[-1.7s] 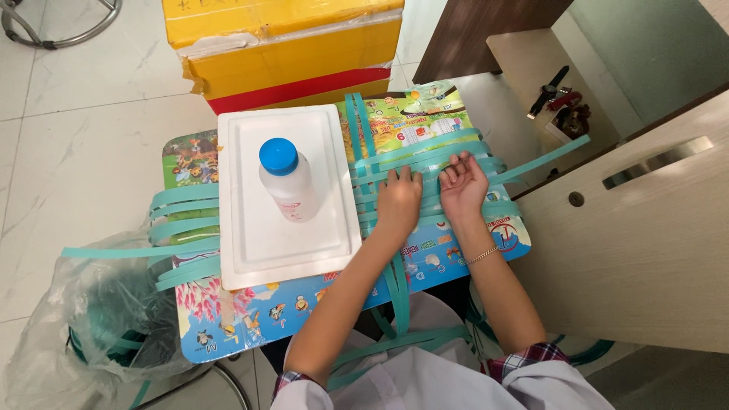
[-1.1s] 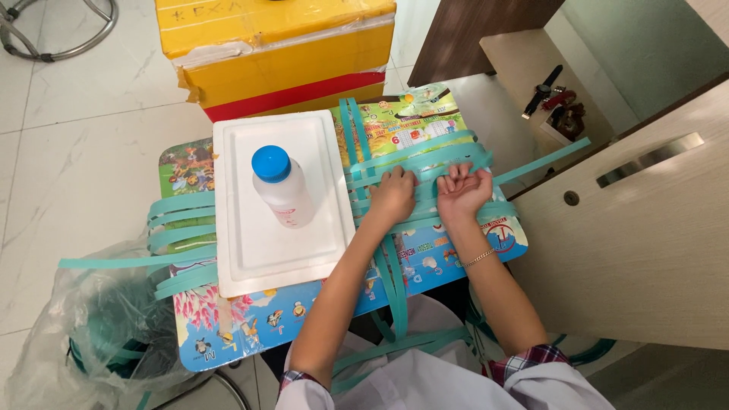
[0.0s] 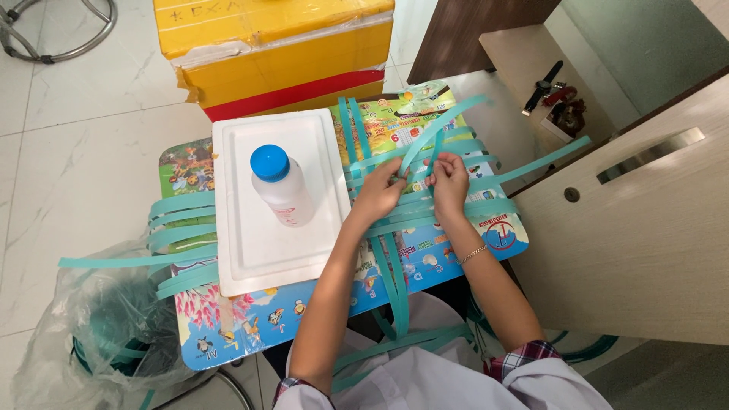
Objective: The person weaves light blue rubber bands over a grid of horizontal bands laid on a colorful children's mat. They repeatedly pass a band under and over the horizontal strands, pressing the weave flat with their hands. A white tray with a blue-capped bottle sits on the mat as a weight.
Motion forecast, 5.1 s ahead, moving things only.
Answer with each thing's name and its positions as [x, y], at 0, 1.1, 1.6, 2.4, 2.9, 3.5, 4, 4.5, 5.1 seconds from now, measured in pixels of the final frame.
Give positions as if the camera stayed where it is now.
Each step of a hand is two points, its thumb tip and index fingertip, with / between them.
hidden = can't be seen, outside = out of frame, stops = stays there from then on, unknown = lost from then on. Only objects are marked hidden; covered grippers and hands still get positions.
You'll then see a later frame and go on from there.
light blue plastic strip: [437, 154] [433, 182] [436, 148] [445, 201] [445, 208] [442, 212] [440, 208] stops
left hand: [402, 179]/[403, 180] [429, 157]/[422, 152] [433, 155]/[430, 147] [418, 178]/[415, 171] [413, 170]/[411, 161] [415, 163]/[413, 152] [432, 148]/[426, 145] [434, 145]/[436, 133] [403, 141]/[402, 132]

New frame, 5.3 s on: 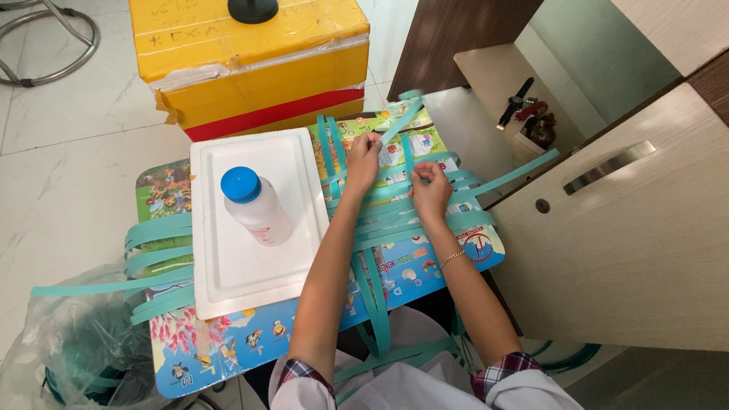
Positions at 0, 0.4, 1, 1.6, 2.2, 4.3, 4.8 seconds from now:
light blue plastic strip: [421, 225] [421, 224] [434, 240] [431, 259] [442, 253] [450, 253] [455, 257]
light blue plastic strip: [374, 276] [374, 276] [374, 276] [374, 276] [387, 269] hidden hidden
light blue plastic strip: [336, 178] [335, 178] [332, 172] [353, 180] stops
left hand: [380, 142]/[382, 144] [397, 150]/[393, 144] [401, 140]/[394, 132] [386, 128]/[378, 113] [425, 311]/[411, 284] unknown
right hand: [414, 175]/[416, 170] [414, 174]/[413, 171] [448, 215]/[453, 230] [439, 302]/[442, 286] [448, 281]/[452, 271] [446, 277]/[441, 266] [433, 322]/[417, 315]

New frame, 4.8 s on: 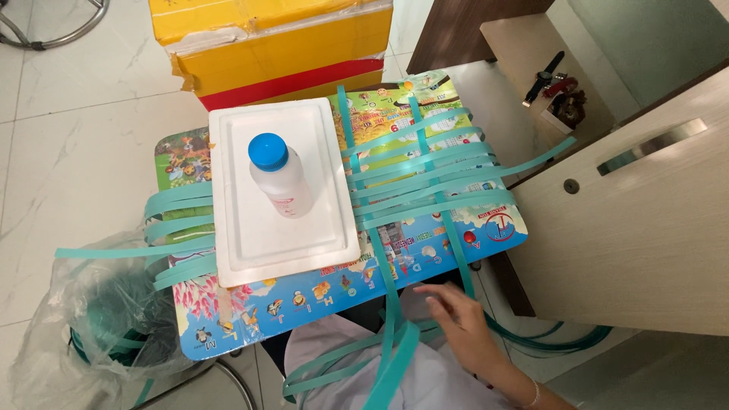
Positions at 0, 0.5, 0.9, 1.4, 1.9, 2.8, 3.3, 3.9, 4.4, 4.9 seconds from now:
light blue plastic strip: hidden [449, 333] [441, 299] [435, 290] [425, 270] [446, 265] [447, 267] [437, 262] [420, 259] [440, 264]
right hand: [429, 298]/[414, 291] [436, 302]/[435, 292] [433, 257]/[437, 239] [432, 260]/[431, 238] [423, 256]/[422, 247] [429, 175]/[431, 157] [423, 181]/[420, 173] [426, 182]/[434, 173] [457, 175]/[454, 172] [425, 185]/[420, 181]

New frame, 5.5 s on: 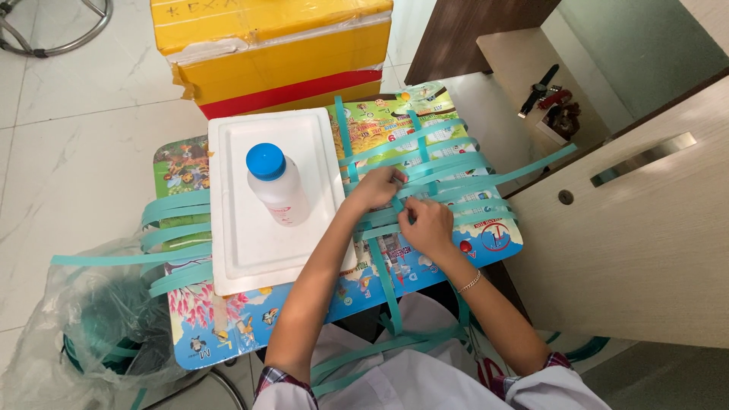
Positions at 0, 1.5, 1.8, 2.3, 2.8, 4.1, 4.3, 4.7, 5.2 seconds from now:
light blue plastic strip: [403, 214] [427, 270] [424, 259] [422, 259] [426, 258] [407, 258] [405, 258] [412, 256] [420, 256]
left hand: [400, 184]/[406, 181] [391, 160]/[392, 151] [401, 140]/[403, 128] [382, 178]/[384, 177] [383, 179]/[383, 177] [388, 173]/[384, 174] [394, 168]/[393, 168] [389, 151]/[386, 150] [378, 156]/[378, 151]
right hand: [407, 211]/[409, 218] [407, 192]/[411, 187] [405, 170]/[407, 163] [414, 167]/[406, 176] [411, 168]/[406, 178] [399, 185]/[412, 167] [398, 183]/[411, 169] [399, 177]/[407, 179] [402, 161]/[404, 146]

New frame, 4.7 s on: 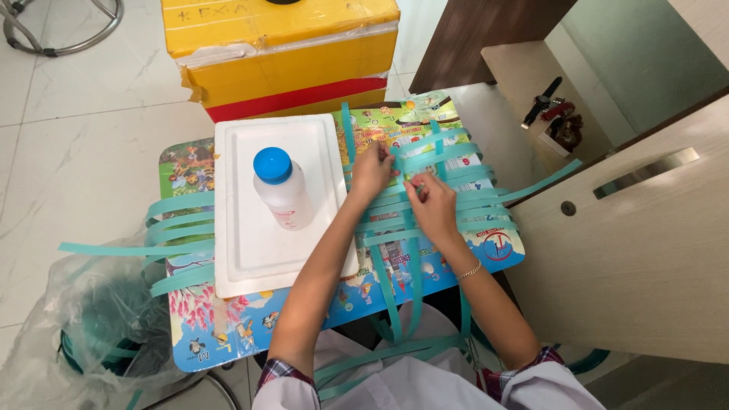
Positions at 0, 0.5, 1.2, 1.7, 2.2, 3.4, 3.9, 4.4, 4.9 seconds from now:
light blue plastic strip: [465, 307] [465, 307] [465, 307] [465, 307] [465, 307] [465, 307] [445, 250] [412, 252] [422, 261]
light blue plastic strip: [416, 262] [424, 262] [425, 260] [437, 266] [435, 268] [419, 268] [418, 253] [397, 250] [406, 279]
long light blue plastic strip: [376, 219] [376, 219] [376, 219] [376, 219] [376, 219] [376, 219] [376, 219] [376, 219] [357, 232]
left hand: [394, 158]/[391, 157] [383, 162]/[383, 158] [391, 163]/[383, 163] [394, 147]/[382, 169] [396, 155]/[391, 159] [412, 200]/[415, 198] [429, 289]/[425, 265] [414, 287]/[409, 267] [394, 217]/[399, 203]
right hand: [404, 183]/[412, 186] [407, 168]/[409, 153] [401, 169]/[412, 151] [404, 184]/[412, 188] [397, 179]/[404, 184] [420, 302]/[427, 320] [442, 263]/[450, 249] [413, 260]/[417, 244] [430, 238]/[428, 228]

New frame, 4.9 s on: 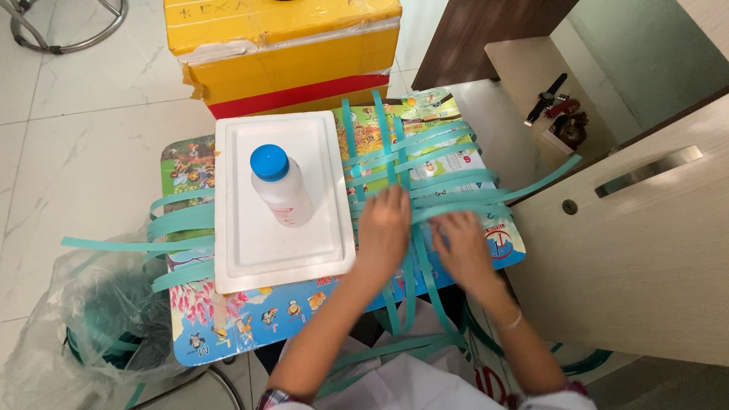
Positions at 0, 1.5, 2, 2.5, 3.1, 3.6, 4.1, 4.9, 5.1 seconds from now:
light blue plastic strip: [409, 273] [405, 231] stops
left hand: [398, 212]/[403, 198] [426, 267]/[413, 238] [429, 267]/[410, 236] [431, 267]/[412, 238] [426, 253]/[411, 238] [424, 254]/[412, 239] [412, 247]/[406, 224] [417, 245]/[406, 225] [416, 240]/[405, 213]
right hand: [433, 233]/[431, 223] [449, 220]/[444, 213] [439, 222]/[434, 218] [431, 221]/[425, 213] [430, 223]/[423, 218] [430, 219]/[424, 219] [430, 222]/[428, 218] [430, 220]/[416, 198] [431, 221]/[419, 203]

